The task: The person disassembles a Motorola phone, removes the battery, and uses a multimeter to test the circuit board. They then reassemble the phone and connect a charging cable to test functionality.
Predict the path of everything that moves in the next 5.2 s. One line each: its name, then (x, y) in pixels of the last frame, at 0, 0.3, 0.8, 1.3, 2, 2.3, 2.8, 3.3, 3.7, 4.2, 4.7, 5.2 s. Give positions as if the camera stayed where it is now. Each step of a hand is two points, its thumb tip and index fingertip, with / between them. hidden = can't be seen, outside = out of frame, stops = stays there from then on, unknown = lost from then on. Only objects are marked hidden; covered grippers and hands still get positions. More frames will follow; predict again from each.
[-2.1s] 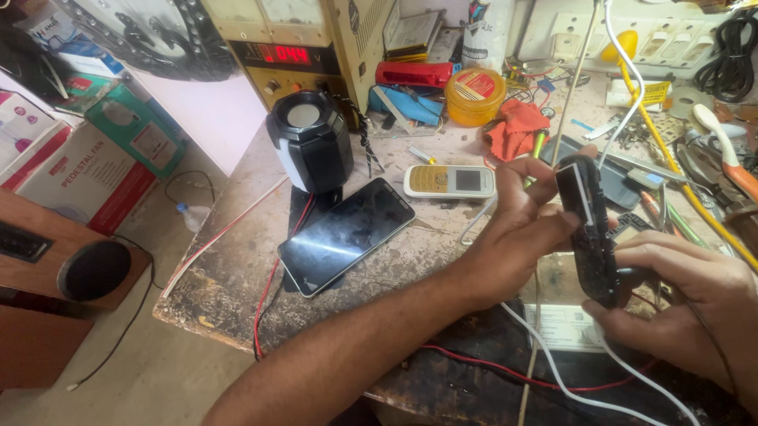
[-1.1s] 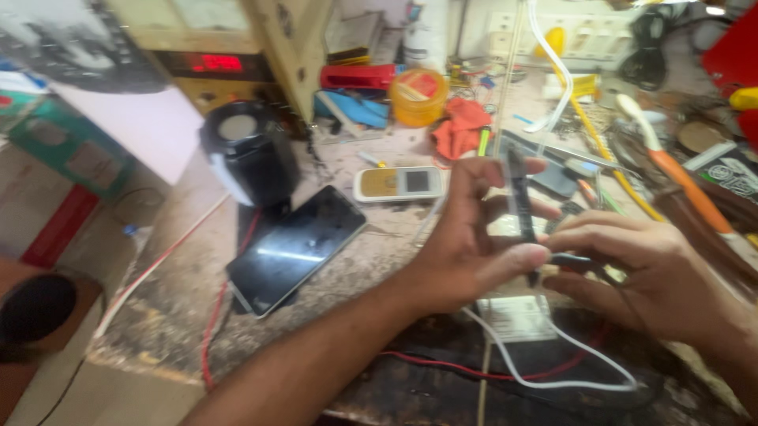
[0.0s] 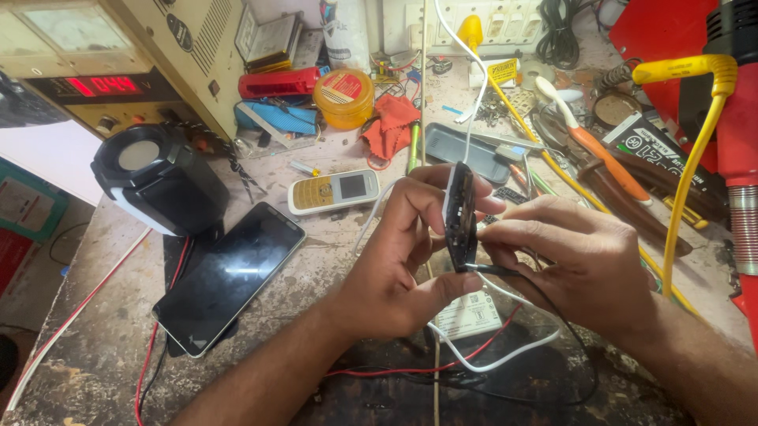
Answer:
disassembled black keypad phone: (461, 218) (461, 217) (459, 219) (451, 207) (458, 222) (473, 225) (477, 208) (482, 209) (483, 211) (484, 211) (485, 211) (476, 213)
white charging cable: (486, 368) (484, 367) (473, 377) (470, 386) (454, 363) (470, 383) (500, 372) (495, 369) (497, 369) stops
red test lead: (441, 368) (440, 367) (422, 373) (432, 373) (435, 377) (431, 374) (457, 369) (464, 366) (467, 365) (467, 365) (469, 364) (456, 368)
black test lead: (576, 337) (572, 336) (551, 325) (567, 302) (572, 298) (593, 295) (605, 278) (606, 268) (607, 269) (611, 270) (613, 270) (609, 281)
left hand: (480, 285)/(443, 230) (480, 284)/(446, 229) (475, 282)/(450, 223) (470, 268)/(433, 207) (475, 264)/(435, 211) (470, 257)/(437, 206) (472, 252)/(445, 204) (476, 251)/(447, 199) (478, 252)/(448, 201) (480, 253)/(450, 203) (481, 253)/(451, 204) (477, 256)/(443, 208)
right hand: (482, 261)/(488, 234) (480, 254)/(488, 231) (477, 272)/(474, 234) (475, 285)/(472, 234) (479, 290)/(475, 254) (491, 295)/(484, 251) (505, 273)/(491, 237) (514, 270)/(503, 239) (516, 272)/(506, 237) (516, 275)/(509, 231) (519, 275)/(511, 232) (508, 284)/(499, 239)

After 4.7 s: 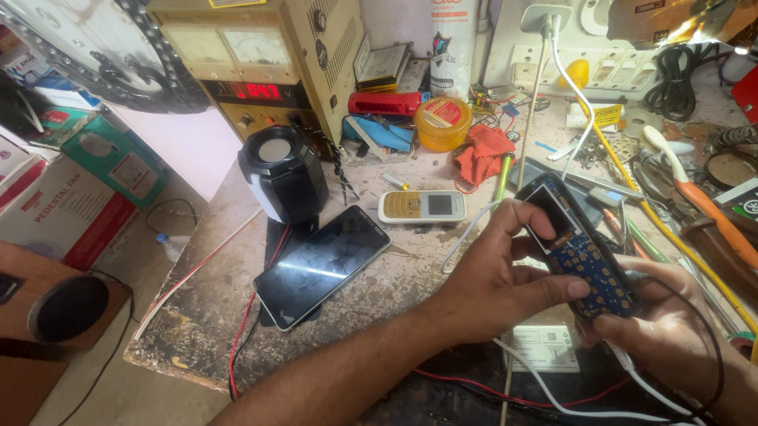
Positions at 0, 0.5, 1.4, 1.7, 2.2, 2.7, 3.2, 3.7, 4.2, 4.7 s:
disassembled black keypad phone: (576, 250) (569, 249) (556, 234) (570, 236) (579, 250) (579, 251) (588, 264) (592, 264) (584, 263) (585, 261)
white charging cable: (568, 412) (577, 411) (597, 413) (600, 407) (604, 402) (605, 399) (603, 398) (603, 402) (595, 399) (606, 400)
red test lead: (527, 402) (518, 401) (532, 402) (535, 389) (530, 383) stops
black test lead: (714, 341) (712, 350) (696, 384) (718, 386) (727, 393) (726, 394) (718, 404) (716, 404) (706, 401) (717, 405)
left hand: (576, 289)/(550, 236) (573, 291)/(542, 238) (569, 277)/(546, 240) (579, 299)/(563, 248) (586, 311)/(562, 275) (584, 313)/(564, 277) (586, 323)/(566, 292) (588, 324)/(568, 293) (578, 324)/(558, 294) (584, 326)/(558, 295)
right hand: (598, 323)/(594, 278) (588, 328)/(584, 281) (574, 306)/(584, 267) (602, 298)/(595, 262) (601, 284)/(601, 258) (612, 275)/(608, 252) (609, 280)/(606, 258) (608, 278)/(609, 261) (604, 285)/(590, 260) (606, 273)/(618, 255)

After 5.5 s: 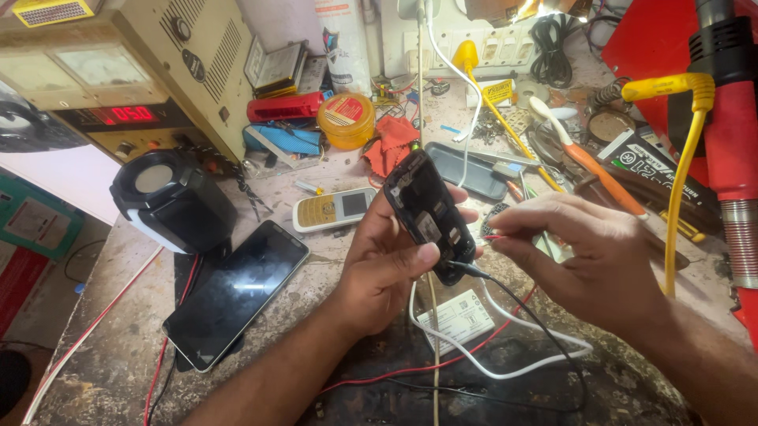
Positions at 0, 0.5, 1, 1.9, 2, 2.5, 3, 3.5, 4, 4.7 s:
disassembled black keypad phone: (430, 215) (434, 218) (459, 233) (448, 221) (451, 222) (467, 224) (490, 207) (491, 199) (491, 192) (491, 191)
white charging cable: (505, 376) (505, 376) (503, 376) (505, 379) (505, 379) (512, 377) (523, 373) (517, 375) (518, 370) (521, 364)
red test lead: (443, 364) (443, 365) (444, 364) (444, 367) (449, 365) (449, 365) (469, 377) (468, 378) (452, 364) (450, 357)
black test lead: (566, 355) (567, 358) (583, 353) (583, 334) (583, 335) (598, 325) (619, 296) (614, 289) (619, 282) (617, 289)
left hand: (432, 249)/(433, 182) (434, 250)/(437, 185) (472, 296)/(449, 258) (462, 264)/(437, 231) (464, 267)/(440, 233) (468, 269)/(454, 231) (464, 247)/(437, 221) (436, 236)/(410, 233) (366, 89)/(347, 75) outside
right hand: (497, 246)/(502, 222) (492, 248)/(489, 231) (491, 266)/(485, 246) (476, 311)/(471, 246) (479, 302)/(475, 247) (476, 288)/(476, 260) (530, 256)/(504, 245) (531, 239)/(501, 237) (536, 229)/(503, 230) (537, 231)/(505, 232)

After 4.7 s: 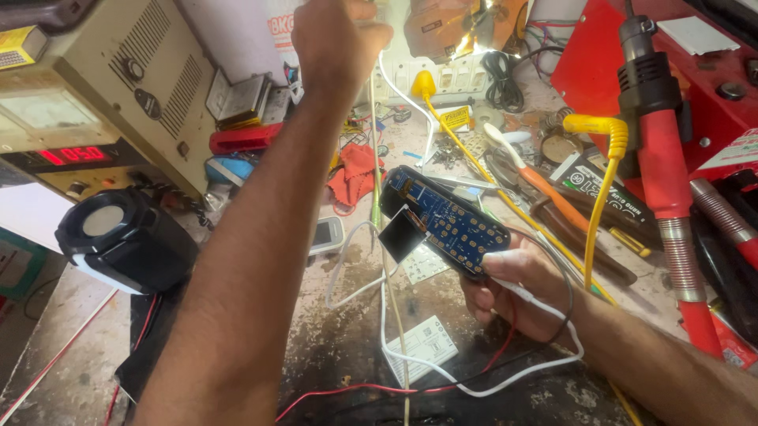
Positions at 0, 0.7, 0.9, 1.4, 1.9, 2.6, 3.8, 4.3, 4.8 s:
disassembled black keypad phone: (448, 221) (462, 208) (468, 202) (464, 203) (464, 202) (464, 203) (445, 227) (433, 248) (430, 251)
black test lead: (568, 314) (588, 302) (592, 302) (586, 305) (585, 302) (585, 301) (575, 319) (582, 331) (580, 351)
left hand: (383, 30)/(367, 7) (377, 34)/(363, 14) (379, 36)/(363, 17) (371, 21)/(365, 47) (376, 28)/(368, 27) (382, 37)/(360, 42) (397, 236)/(370, 209) (407, 244)/(380, 241) (410, 255)/(401, 238)
right hand: (492, 259)/(464, 260) (510, 249)/(474, 248) (517, 242)/(485, 246) (511, 245)/(479, 244) (511, 246)/(480, 245) (512, 248)/(483, 246) (490, 271)/(466, 260) (469, 313)/(456, 284) (452, 319)/(447, 282)

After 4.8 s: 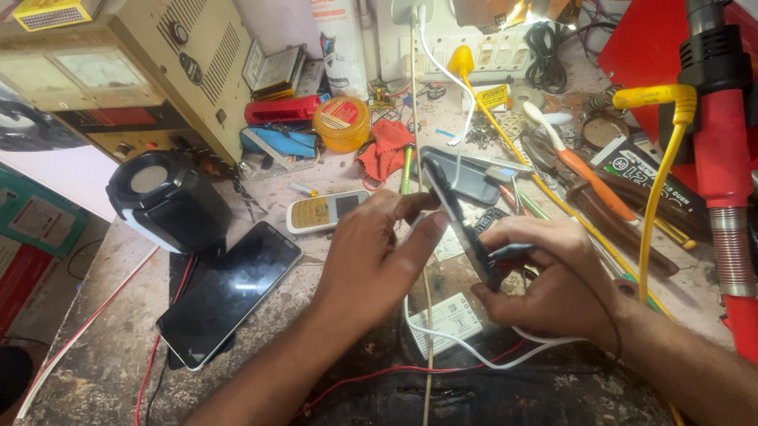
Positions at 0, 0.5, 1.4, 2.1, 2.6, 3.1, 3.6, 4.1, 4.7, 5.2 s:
disassembled black keypad phone: (462, 222) (442, 213) (429, 221) (436, 226) (438, 226) (436, 224) (445, 225) (439, 224) (453, 224) (436, 221)
white charging cable: (503, 366) (503, 366) (552, 390) (530, 360) (528, 360) (501, 356) (493, 357) stops
black test lead: (615, 331) (602, 332) (521, 374) (519, 365) (519, 366) (529, 359) (532, 361) (535, 360) (535, 364) (537, 356)
left hand: (442, 224)/(433, 209) (449, 225)/(468, 204) (421, 212)/(455, 187) (443, 235)/(468, 214) (439, 236)/(467, 199) (443, 241)/(457, 195) (451, 249)/(464, 209) (447, 243)/(458, 200) (461, 252)/(467, 225) (442, 237)/(452, 197)
right hand: (479, 292)/(477, 255) (475, 279)/(477, 239) (479, 276)/(480, 253) (485, 274)/(481, 253) (479, 273)/(479, 253) (479, 270)/(480, 253) (474, 270)/(480, 252) (475, 269)/(482, 257) (477, 270)/(478, 256) (470, 277)/(472, 257)

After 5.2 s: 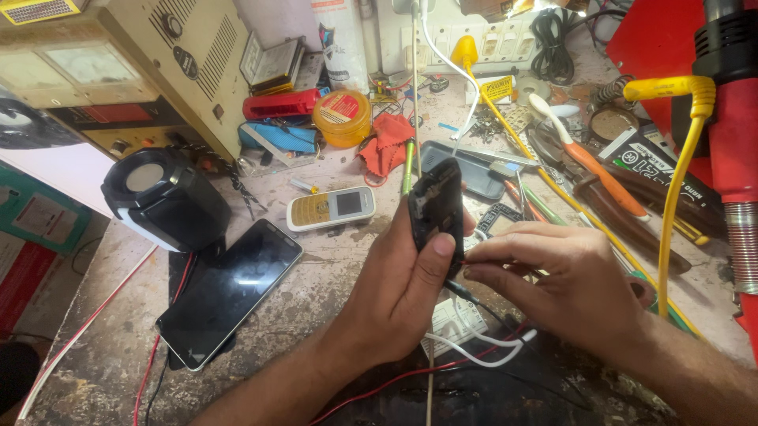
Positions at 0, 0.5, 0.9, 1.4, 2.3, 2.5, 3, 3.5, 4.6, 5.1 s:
disassembled black keypad phone: (437, 219) (438, 219) (446, 223) (437, 219) (442, 221) (440, 219) (430, 218) (441, 227) (466, 207) (459, 209)
white charging cable: (495, 364) (495, 364) (493, 364) (493, 365) (493, 364) (492, 365) (534, 383) (585, 401) (633, 354) (617, 352)
red test lead: (432, 368) (434, 367) (434, 368) (433, 369) (433, 368) (433, 369) (416, 373) (417, 374) (429, 373) (432, 384)
black test lead: (545, 361) (547, 362) (550, 363) (557, 369) (557, 368) (557, 369) (561, 356) (595, 348) (622, 294) (620, 297)
left hand: (443, 237)/(454, 193) (444, 238)/(457, 202) (454, 245)/(464, 218) (445, 236)/(458, 213) (452, 241)/(462, 220) (448, 238)/(460, 224) (436, 223)/(456, 219) (453, 234)/(465, 217) (473, 248)/(467, 215) (465, 240)/(458, 215)
right hand: (473, 276)/(475, 255) (474, 275)/(477, 258) (476, 273)/(475, 259) (470, 274)/(469, 254) (476, 278)/(468, 254) (474, 281)/(469, 258) (460, 322)/(459, 259) (479, 299)/(468, 259) (499, 292)/(489, 254) (495, 281)/(479, 239)

